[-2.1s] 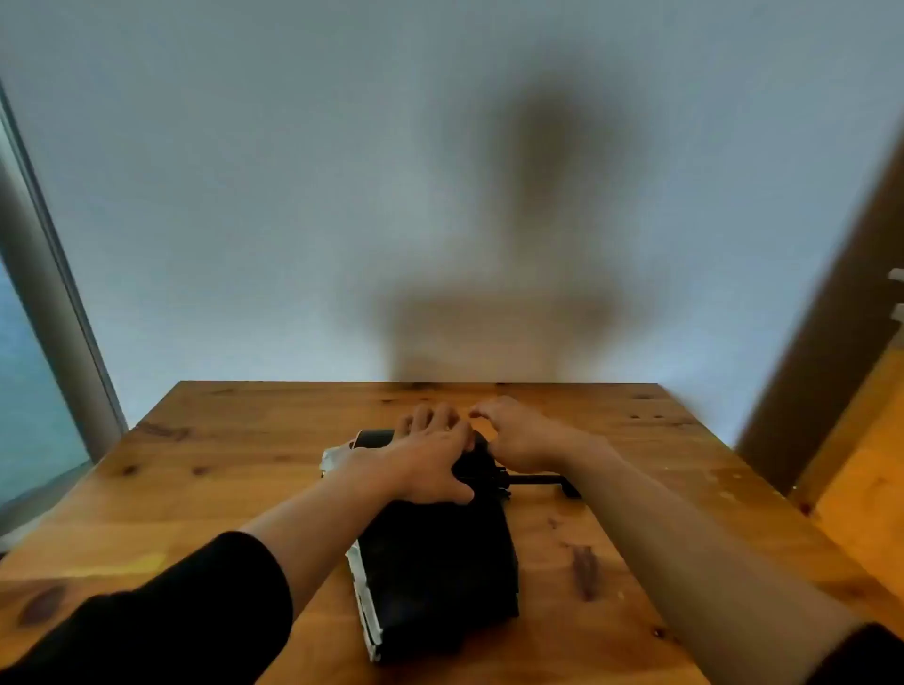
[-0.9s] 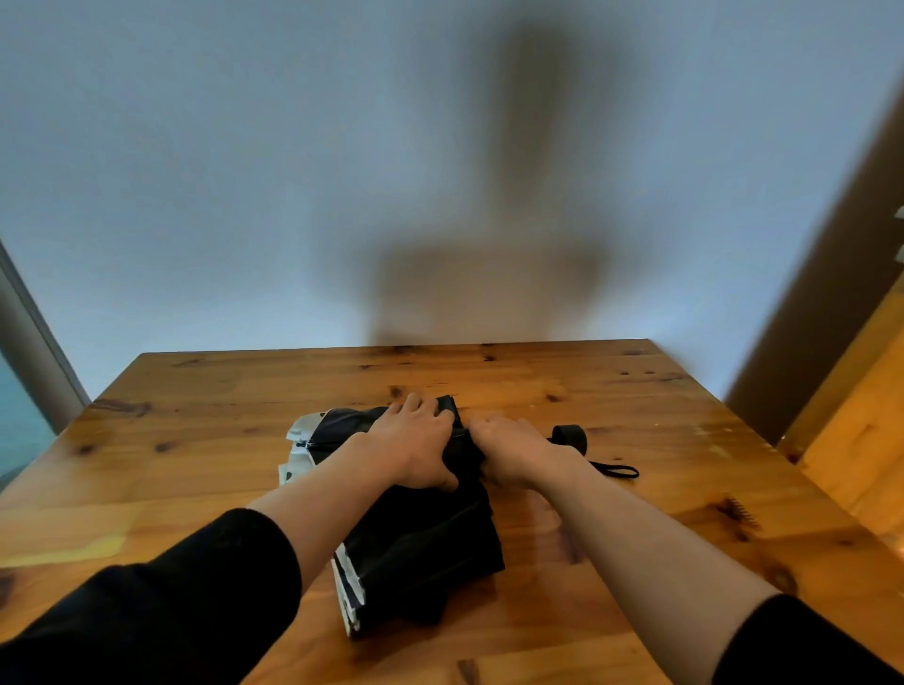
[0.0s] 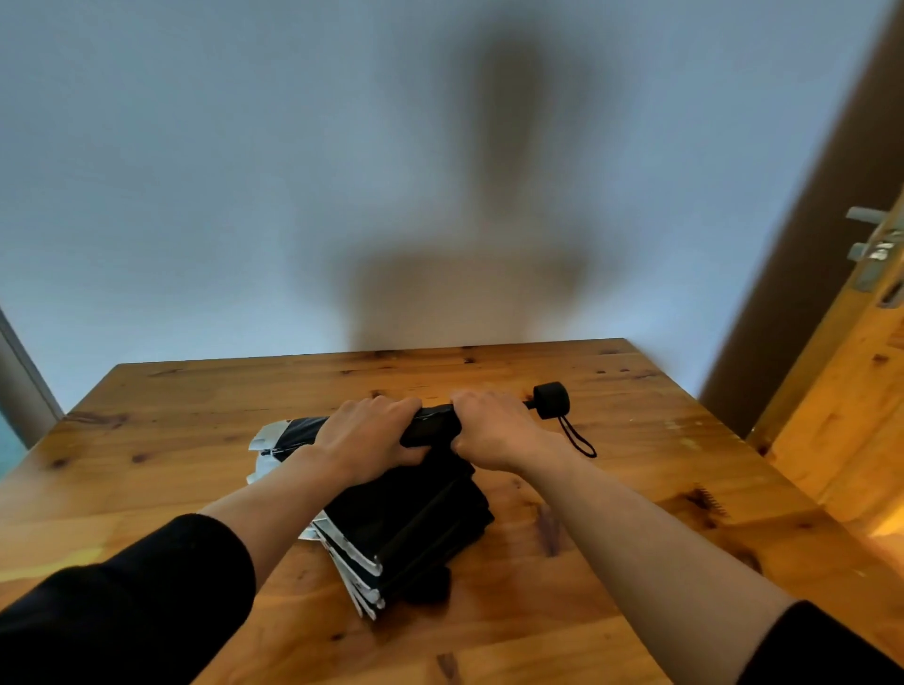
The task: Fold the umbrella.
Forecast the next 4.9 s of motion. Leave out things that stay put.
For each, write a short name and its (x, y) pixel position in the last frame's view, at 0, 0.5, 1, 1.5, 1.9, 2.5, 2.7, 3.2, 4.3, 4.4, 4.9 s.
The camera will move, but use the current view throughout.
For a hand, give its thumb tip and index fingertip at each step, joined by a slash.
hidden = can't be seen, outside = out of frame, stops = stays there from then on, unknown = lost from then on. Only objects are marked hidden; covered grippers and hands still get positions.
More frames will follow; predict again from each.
black folding umbrella: (400, 480) (389, 470) (379, 460) (393, 464) (397, 466) (401, 469) (398, 471) (414, 383) (406, 396) stops
left hand: (433, 439)/(417, 420) (429, 422)/(405, 418) (417, 414)/(397, 411) (439, 418)/(419, 413) (446, 421)/(427, 414) (452, 416)/(447, 402) (447, 418)/(445, 402) (428, 319)/(412, 312) (377, 291)/(370, 303) (372, 297)/(373, 304) (371, 291)/(389, 284)
right hand: (456, 433)/(454, 421) (496, 345)/(497, 368) (539, 336)/(516, 334) (498, 373)/(472, 369) (486, 357)/(464, 371) (472, 376)/(442, 383) (462, 379)/(437, 386) (429, 324)/(465, 300) (466, 312)/(435, 303) (469, 302)/(436, 299) (449, 297)/(445, 315)

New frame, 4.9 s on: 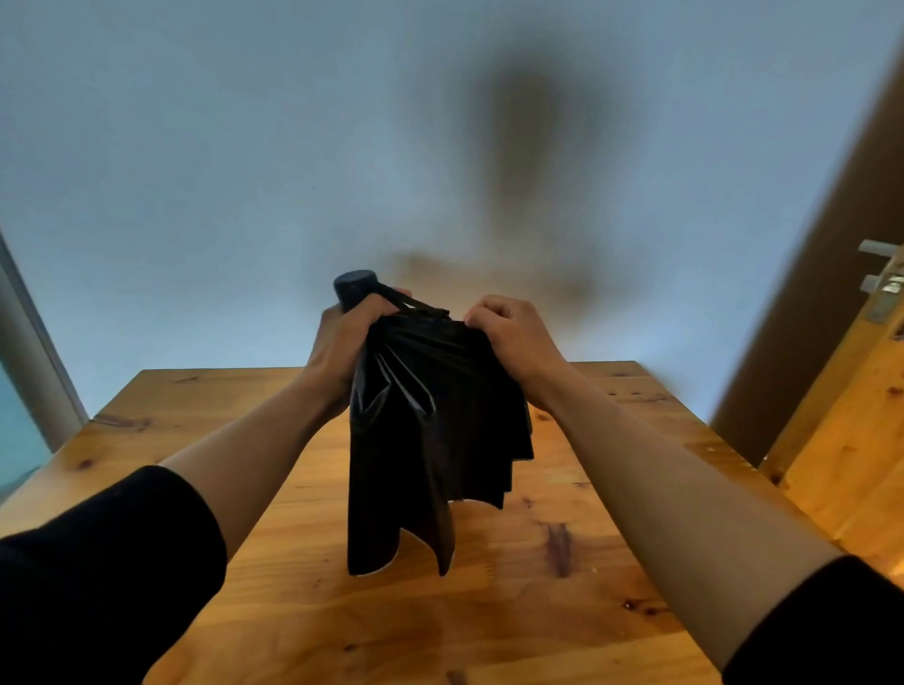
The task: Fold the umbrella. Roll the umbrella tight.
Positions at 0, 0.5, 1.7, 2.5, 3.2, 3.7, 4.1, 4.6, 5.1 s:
black folding umbrella: (427, 410) (437, 424) (409, 424) (414, 415) (411, 404) (427, 410) (447, 435) (443, 412) (442, 420)
left hand: (395, 309)/(411, 302) (437, 313)/(436, 323) (444, 330)/(432, 279) (403, 348)/(391, 271) (383, 318)/(401, 271) (389, 324)/(373, 259) (436, 399)/(454, 363) (408, 387)/(414, 359) (425, 430)/(415, 402)
right hand: (468, 316)/(464, 334) (465, 335)/(473, 363) (440, 359)/(455, 356) (483, 347)/(489, 329) (423, 409)/(422, 372) (450, 404)/(447, 381) (470, 415)/(464, 400) (500, 433)/(492, 400) (480, 413)/(464, 389)

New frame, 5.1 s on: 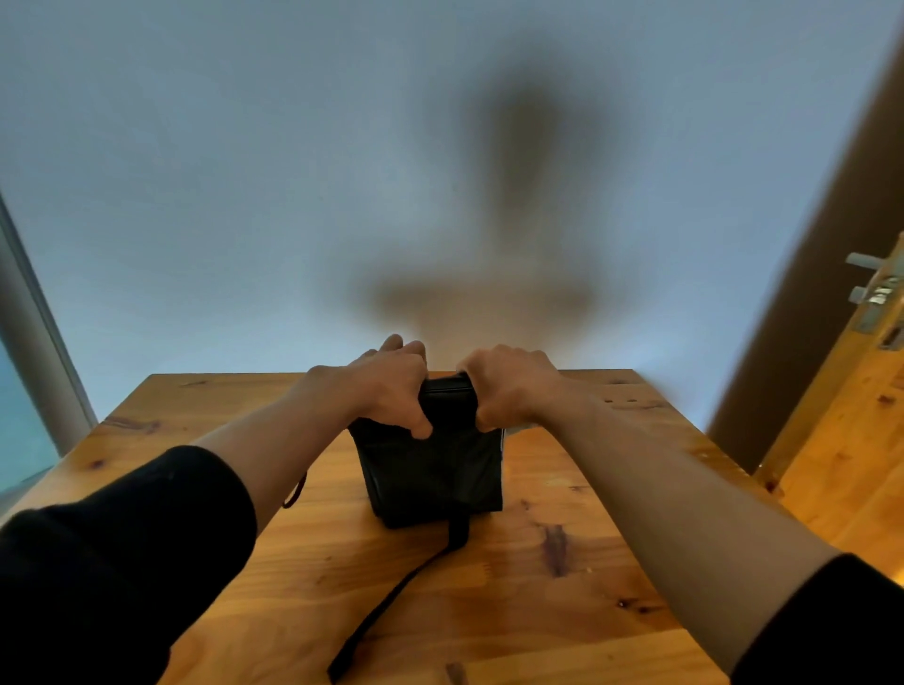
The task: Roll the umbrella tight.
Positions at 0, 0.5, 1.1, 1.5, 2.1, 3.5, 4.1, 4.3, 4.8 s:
black folding umbrella: (444, 424) (434, 420) (434, 435) (430, 438) (431, 430) (437, 423) (441, 429) stops
left hand: (427, 432)/(417, 406) (407, 426)/(398, 415) (412, 445)/(419, 426) (408, 438)/(415, 423) (400, 414)/(408, 406) (413, 443)/(422, 412) (417, 450)/(427, 418) (415, 453)/(420, 436) (410, 456)/(419, 436)
right hand: (480, 417)/(465, 394) (474, 416)/(466, 385) (499, 422)/(488, 402) (492, 422)/(455, 353) (474, 409)/(449, 346) (474, 424)/(466, 400) (481, 451)/(475, 423) (484, 459)/(471, 418) (485, 466)/(473, 425)

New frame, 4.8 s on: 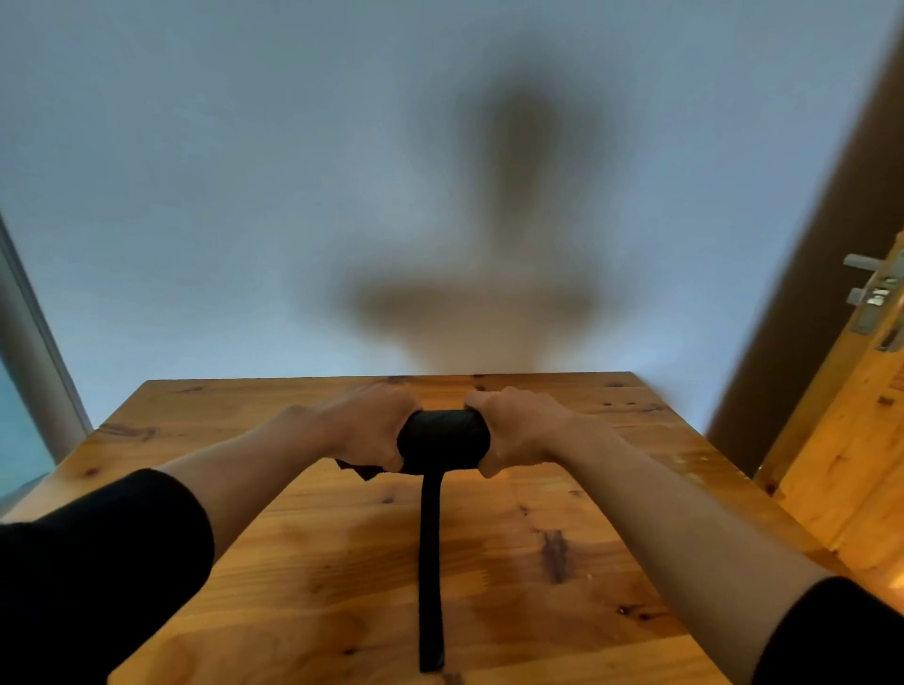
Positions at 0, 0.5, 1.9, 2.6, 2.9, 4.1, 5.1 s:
black folding umbrella: (438, 441) (444, 445) (443, 426) (443, 423) (444, 419) (444, 379) (443, 388)
left hand: (407, 463)/(416, 442) (410, 463)/(423, 446) (433, 442)/(400, 417) (405, 395)/(394, 429) (386, 394)/(387, 422) (434, 336)/(393, 377) (398, 365)/(396, 386)
right hand: (482, 472)/(470, 430) (482, 480)/(466, 443) (475, 447)/(476, 416) (487, 430)/(490, 402) (489, 428)/(493, 400) (472, 381)/(486, 365) (481, 396)/(496, 384)

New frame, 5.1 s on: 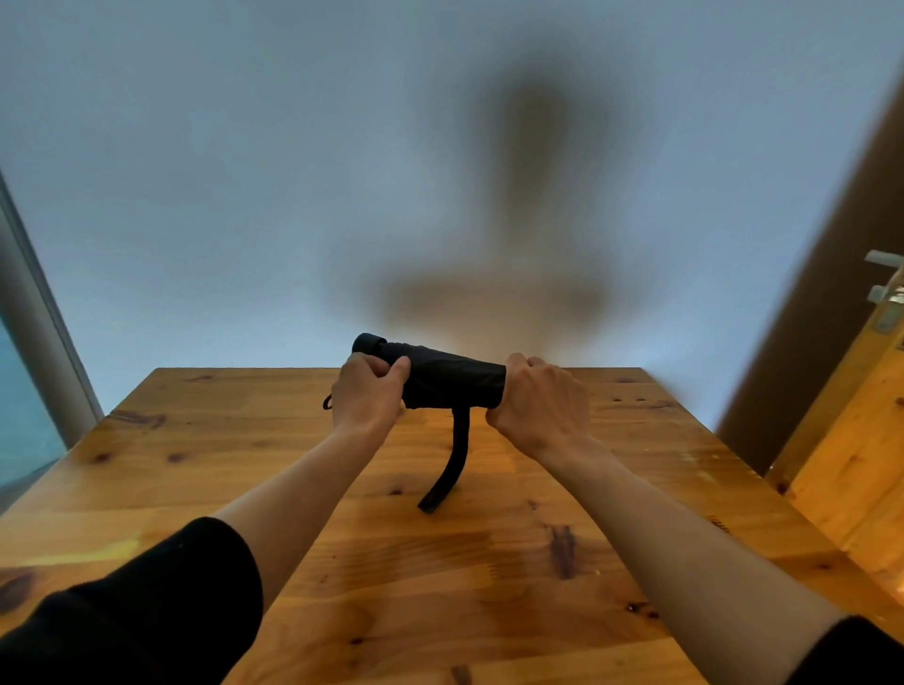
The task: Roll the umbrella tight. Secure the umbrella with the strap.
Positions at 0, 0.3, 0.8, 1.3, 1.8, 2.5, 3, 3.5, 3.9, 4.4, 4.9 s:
black folding umbrella: (452, 380) (445, 386) (442, 403) (443, 405) (456, 426) (454, 437) (459, 438) (467, 445) (472, 445) (478, 437) (473, 454)
left hand: (406, 356)/(405, 377) (402, 347)/(393, 370) (434, 374)/(421, 386) (423, 365)/(423, 382) (429, 388)/(437, 398) (418, 386)/(422, 407) (439, 374)/(434, 380) (447, 384)/(455, 405) (451, 399)/(447, 421) (376, 469)/(350, 475) (442, 449)/(468, 385)
right hand: (490, 389)/(506, 377) (468, 408)/(494, 384) (456, 428)/(495, 397) (448, 431)/(469, 415) (455, 411)/(463, 405) (470, 410)/(466, 406) (452, 411)/(455, 398) (456, 417)/(468, 408) (455, 407)/(482, 402) (452, 418)/(469, 390) (452, 455)/(452, 406)

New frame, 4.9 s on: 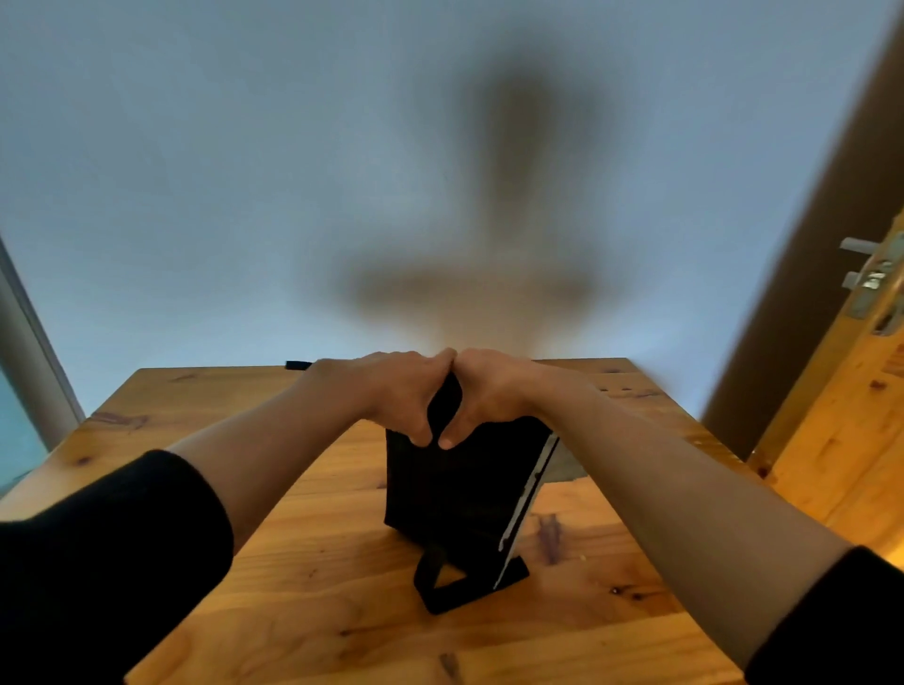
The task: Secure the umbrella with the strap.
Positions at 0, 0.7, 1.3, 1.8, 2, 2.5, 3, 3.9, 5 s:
black folding umbrella: (459, 445) (449, 401) (453, 411) (453, 406) (455, 408) (449, 406) (444, 419) (427, 421) (430, 421)
left hand: (428, 441)/(454, 377) (415, 422)/(415, 401) (414, 447)/(427, 418) (440, 428)/(431, 389) (445, 424)/(443, 398) (429, 425)/(439, 394) (414, 437)/(424, 414) (404, 442)/(416, 426) (394, 449)/(405, 442)
right hand: (439, 447)/(438, 398) (486, 395)/(474, 364) (494, 409)/(482, 356) (491, 401)/(480, 375) (487, 402)/(475, 376) (486, 428)/(474, 396) (484, 443)/(469, 410) (463, 442)/(446, 402) (469, 444)/(451, 403)

